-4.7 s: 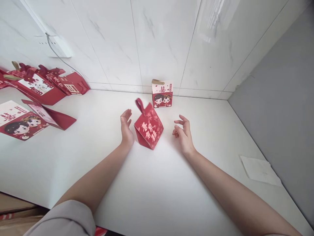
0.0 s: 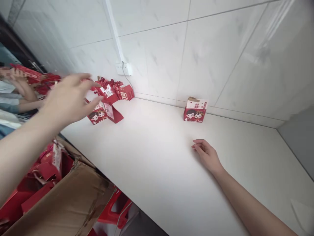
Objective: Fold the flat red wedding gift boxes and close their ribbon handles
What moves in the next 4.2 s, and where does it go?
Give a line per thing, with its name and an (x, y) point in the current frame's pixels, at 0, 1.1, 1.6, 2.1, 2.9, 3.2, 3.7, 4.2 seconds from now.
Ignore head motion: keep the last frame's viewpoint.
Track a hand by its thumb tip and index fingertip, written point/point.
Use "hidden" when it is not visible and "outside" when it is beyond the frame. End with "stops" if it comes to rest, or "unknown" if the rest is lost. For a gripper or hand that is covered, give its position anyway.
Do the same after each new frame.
small cartoon-couple gift box with gold handle: (195, 110) (194, 118) (195, 124) (193, 112) (195, 114) stops
left hand: (109, 92)/(107, 83) (187, 115)/(184, 113) (191, 118)/(190, 116) (187, 110)/(187, 108) (184, 110)/(187, 116) (185, 109)/(188, 115) (183, 109)/(187, 116) (186, 119)/(187, 114)
right hand: (196, 145)/(194, 142) (209, 112)/(213, 109) (200, 116)/(197, 115) unknown

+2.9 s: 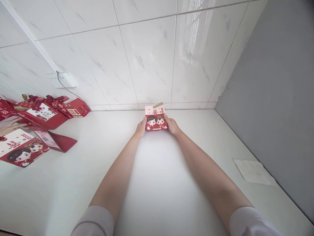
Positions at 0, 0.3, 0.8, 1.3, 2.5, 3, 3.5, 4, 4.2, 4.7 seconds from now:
small cartoon-couple gift box with gold handle: (156, 118) (156, 118) (156, 117) (156, 118) (155, 136) (154, 133) (155, 129) stops
left hand: (146, 116)/(152, 120) (146, 115)/(152, 120) (145, 115)/(152, 121) (151, 124)/(151, 119) (144, 138)/(151, 135) (143, 137)/(151, 137) (148, 141)/(150, 133) (148, 138)/(149, 133) (149, 138)/(150, 136) (146, 137)/(150, 134)
right hand: (164, 115)/(159, 122) (164, 114)/(160, 122) (164, 114)/(160, 123) (167, 115)/(164, 120) (168, 135)/(168, 142) (167, 138)/(166, 142) unknown

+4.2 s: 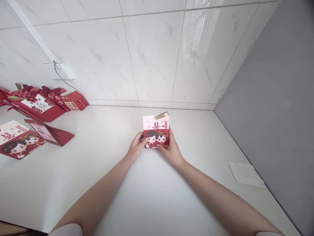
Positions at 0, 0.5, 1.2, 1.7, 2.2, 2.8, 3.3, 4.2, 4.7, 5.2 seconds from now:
left hand: (148, 137)/(149, 134) (145, 136)/(149, 132) (150, 139)/(153, 135) (147, 139)/(150, 133) (154, 145)/(151, 132) stops
right hand: (158, 144)/(169, 125) (157, 146)/(161, 132) (165, 136)/(161, 136) (159, 144)/(163, 133) (156, 146)/(162, 129) stops

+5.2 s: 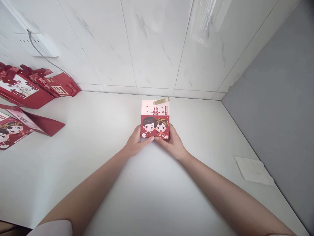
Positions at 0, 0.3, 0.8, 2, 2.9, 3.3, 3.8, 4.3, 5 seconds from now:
small cartoon-couple gift box with gold handle: (155, 119) (155, 117) (150, 123) (153, 122) stops
left hand: (153, 138)/(150, 124) (151, 135)/(141, 117) (146, 133)/(152, 122) (144, 130)/(152, 121) unknown
right hand: (156, 138)/(161, 121) (158, 136)/(168, 117) (157, 144)/(163, 122) (159, 138)/(157, 123) stops

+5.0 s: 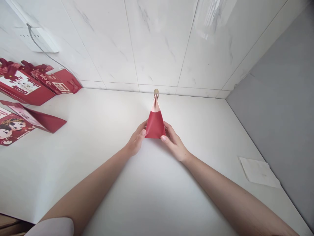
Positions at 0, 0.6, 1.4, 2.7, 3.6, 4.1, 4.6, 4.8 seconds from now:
left hand: (145, 128)/(154, 119) (142, 126)/(152, 121) (140, 122)/(147, 117) (140, 123)/(148, 121) stops
right hand: (162, 136)/(160, 121) (162, 138)/(161, 120) (163, 133)/(163, 128) stops

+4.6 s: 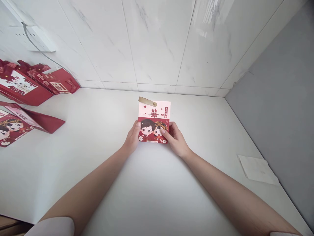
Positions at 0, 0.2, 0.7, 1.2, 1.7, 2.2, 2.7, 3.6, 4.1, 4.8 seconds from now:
small cartoon-couple gift box with gold handle: (154, 122) (154, 122) (152, 123) (163, 133) (161, 133) (152, 121) stops
left hand: (140, 122)/(147, 121) (139, 122)/(147, 120) (147, 128)/(145, 119) (158, 143)/(156, 129) (159, 141)/(158, 127) (141, 124)/(144, 115) (141, 123)/(146, 116) stops
right hand: (163, 130)/(164, 128) (163, 130)/(164, 128) (162, 131)/(162, 126) (152, 151)/(146, 136) (164, 139)/(170, 121) (165, 128)/(161, 119) (164, 128)/(162, 121) stops

